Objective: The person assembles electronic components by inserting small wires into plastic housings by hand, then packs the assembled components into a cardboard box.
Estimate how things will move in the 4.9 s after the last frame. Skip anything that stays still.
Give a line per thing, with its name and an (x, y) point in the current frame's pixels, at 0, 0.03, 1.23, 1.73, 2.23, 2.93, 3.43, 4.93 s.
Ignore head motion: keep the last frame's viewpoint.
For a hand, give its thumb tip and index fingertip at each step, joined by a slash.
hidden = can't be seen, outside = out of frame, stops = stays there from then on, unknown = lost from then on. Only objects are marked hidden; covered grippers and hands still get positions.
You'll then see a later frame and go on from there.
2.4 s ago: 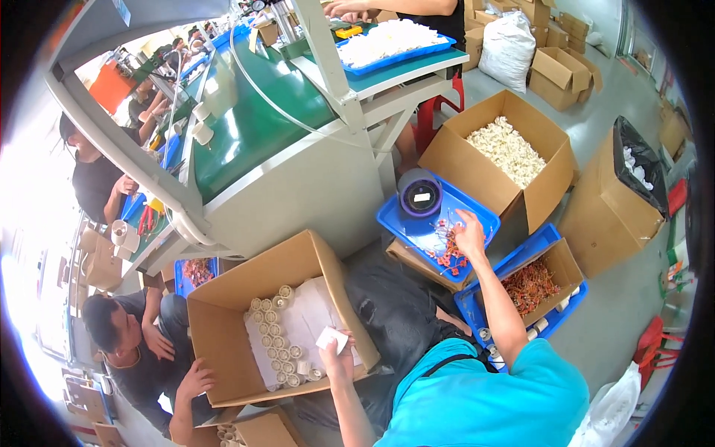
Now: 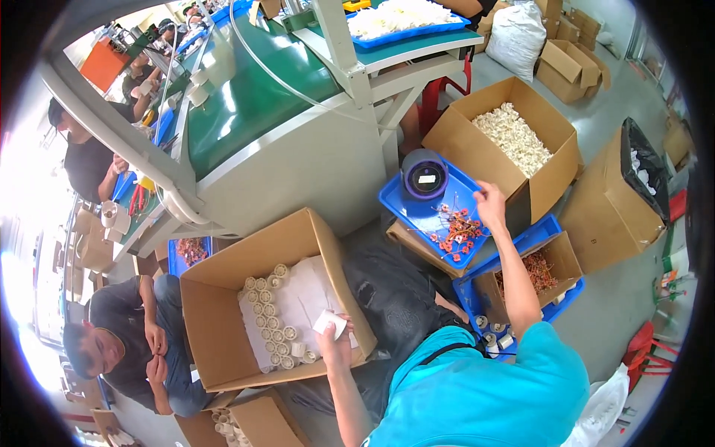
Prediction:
white plastic housing: (330, 325) (329, 325) (334, 335) (338, 333) (341, 330) (345, 337) (348, 332) (344, 328)
small component with red and yellow wires: hidden hidden (359, 313) (346, 331) (341, 330) hidden hidden hidden
left hand: (328, 323)/(331, 311) (328, 324)/(331, 311) (358, 327)/(331, 316) (357, 325)/(328, 317) (355, 326)/(332, 315) (363, 328)/(339, 316) (362, 326)/(340, 314) (359, 318)/(336, 308)
right hand: (474, 197)/(475, 190) (480, 192)/(481, 185) (379, 310)/(371, 303) (369, 333)/(352, 329) (358, 337)/(345, 329) (351, 339)/(344, 332) (356, 329)/(344, 329) (349, 329)/(339, 323)

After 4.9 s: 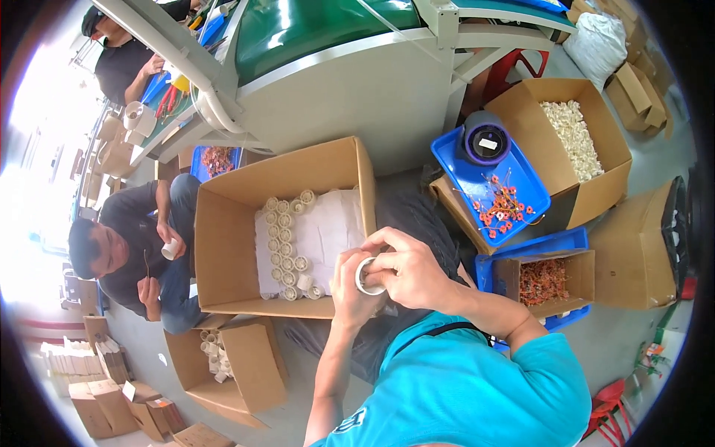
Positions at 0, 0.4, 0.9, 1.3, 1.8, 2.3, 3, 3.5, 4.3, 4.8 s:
white plastic housing: (370, 276) (378, 249) (275, 43) (246, 16) (249, 8) stops
white plastic housing: hidden hidden hidden hidden hidden hidden (295, 198) (368, 251) (363, 300) (347, 283)
small component with red and yellow wires: hidden hidden hidden hidden hidden hidden hidden (532, 176) (396, 260) (393, 243)
left hand: (385, 267)/(367, 252) (382, 253)/(369, 230) (286, 59)/(254, 50) (262, 23)/(232, 22) (287, 149)/(281, 142) (313, 266)/(299, 261) (294, 206)/(284, 200) (391, 259)/(379, 241) (391, 307)/(366, 281) (375, 279)/(346, 266)
right hand: (374, 277)/(366, 268) (379, 257)/(373, 243) (487, 151)/(504, 130) (497, 163)/(515, 141) (505, 200)/(509, 188) (508, 202)/(509, 196) (508, 198)/(511, 196) (538, 176)/(538, 171) (407, 261)/(399, 249) (408, 247)/(403, 230)

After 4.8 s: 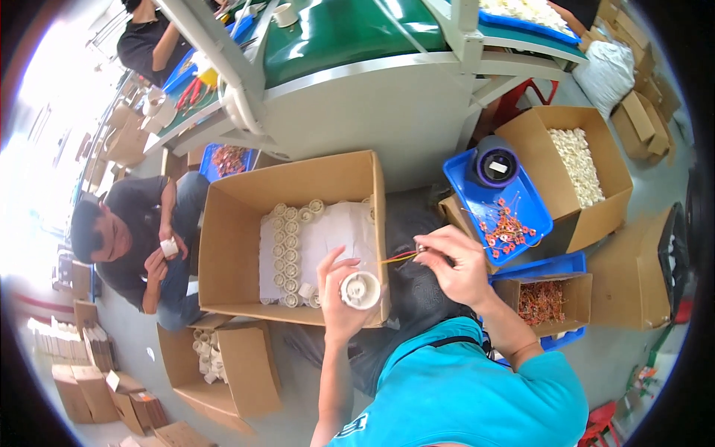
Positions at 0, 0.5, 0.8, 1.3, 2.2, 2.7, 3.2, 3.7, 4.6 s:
white plastic housing: (360, 291) (351, 284) (355, 285) (374, 285) (379, 286) (381, 288) (384, 290) (393, 274) (278, 28)
small component with red and yellow wires: (409, 254) (392, 290) (384, 292) hidden hidden hidden hidden hidden hidden
left hand: (386, 288)/(361, 273) (372, 272)/(341, 264) (373, 273)/(344, 264) (386, 276)/(366, 262) (393, 280)/(375, 262) (391, 281)/(378, 263) (395, 288)/(384, 266) (403, 269)/(392, 250) (281, 36)/(252, 31)
right hand: (422, 258)/(419, 242) (405, 293)/(402, 278) (398, 297)/(393, 280) (383, 291)/(378, 278) (388, 286)/(379, 279) (383, 290)/(378, 283) (389, 291)/(379, 284) (399, 274)/(394, 266) (511, 143)/(500, 151)

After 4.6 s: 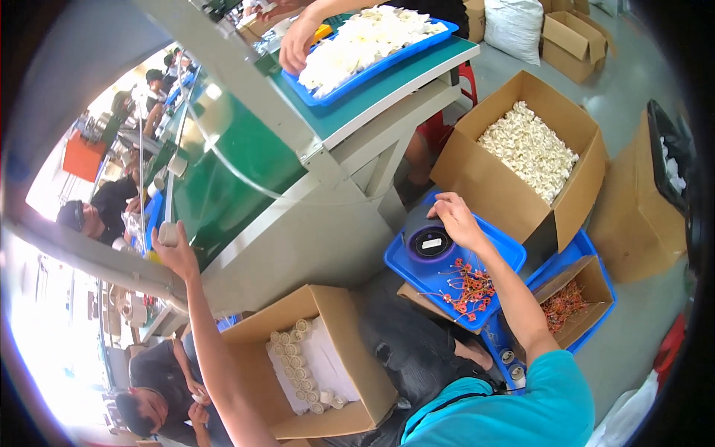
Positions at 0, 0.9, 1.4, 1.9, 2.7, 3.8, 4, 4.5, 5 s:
white plastic housing: (169, 234) (171, 224) hidden hidden (165, 211) stops
white plastic housing: (326, 397) hidden hidden hidden hidden (342, 398) (337, 400) (363, 409) (344, 393)
small component with red and yellow wires: hidden hidden hidden hidden (498, 265) (360, 384) (363, 382) (368, 399) (360, 369)
left hand: (181, 223)/(160, 226) (162, 226)/(143, 229) (308, 369)/(302, 363) (329, 421)/(313, 411) (336, 383)/(324, 379) (318, 417)/(333, 398) (349, 414)/(332, 401) (373, 428)/(365, 412) (354, 402)/(328, 393)
right hand: (437, 204)/(433, 214) (437, 142)/(418, 163) (493, 179)/(470, 188) (496, 246)/(498, 235) (498, 267)/(499, 261) (365, 380)/(359, 375) (369, 379)/(362, 374) (370, 396)/(361, 392) (375, 368)/(365, 363)

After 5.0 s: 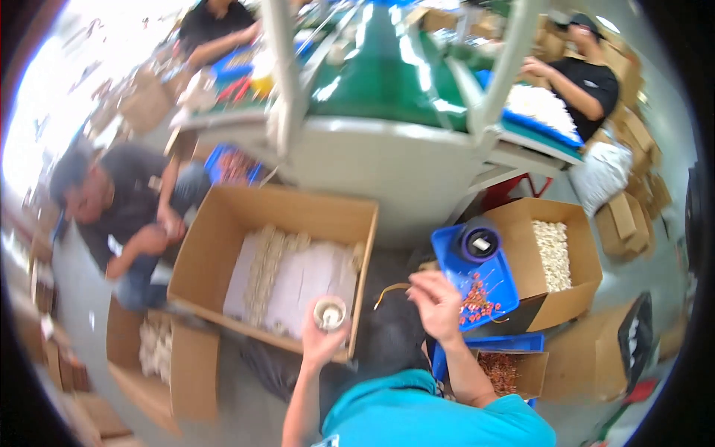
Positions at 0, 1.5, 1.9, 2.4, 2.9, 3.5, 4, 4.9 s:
white plastic housing: (328, 314) (355, 320) (356, 325) (355, 322) (361, 321) (365, 324) (359, 298) (340, 58)
small component with red and yellow wires: (398, 288) hidden hidden hidden hidden hidden (357, 298) hidden
left hand: (351, 322)/(332, 300) (366, 319)/(354, 302) (372, 322)/(359, 305) (367, 318)/(357, 302) (370, 318)/(360, 302) (373, 324)/(364, 305) (378, 303)/(359, 276) (348, 70)/(337, 57)
right hand: (410, 295)/(410, 284) (361, 321)/(353, 311) (358, 330)/(352, 320) (364, 321)/(355, 316) (366, 321)/(359, 315) (364, 326)/(361, 318) (390, 303)/(389, 287) (477, 305)/(484, 291)

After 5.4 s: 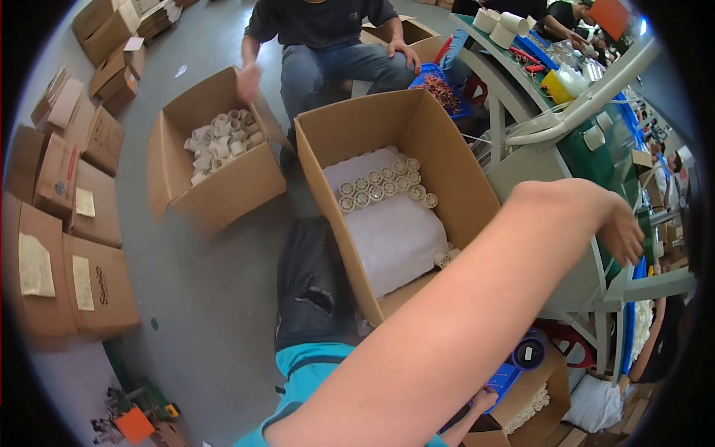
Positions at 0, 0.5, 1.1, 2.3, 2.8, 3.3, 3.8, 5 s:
white plastic housing: hidden hidden hidden (355, 258) (358, 297) (377, 281) (384, 289) (396, 300)
small component with red and yellow wires: hidden hidden hidden (459, 300) (447, 312) (477, 313) (459, 311) hidden
left hand: (621, 254)/(623, 258) (394, 224)/(396, 213) (361, 239)/(358, 233) (411, 306)/(423, 276) (406, 346)/(422, 315) (422, 312)/(429, 276) (428, 312)/(444, 287) (435, 318)/(451, 300)
right hand: (482, 392)/(488, 390) (484, 406)/(489, 403) (502, 401)/(506, 400) (462, 310)/(465, 296) (448, 316)/(454, 306) (485, 318)/(495, 311) (462, 317)/(475, 308) (437, 318)/(443, 310)

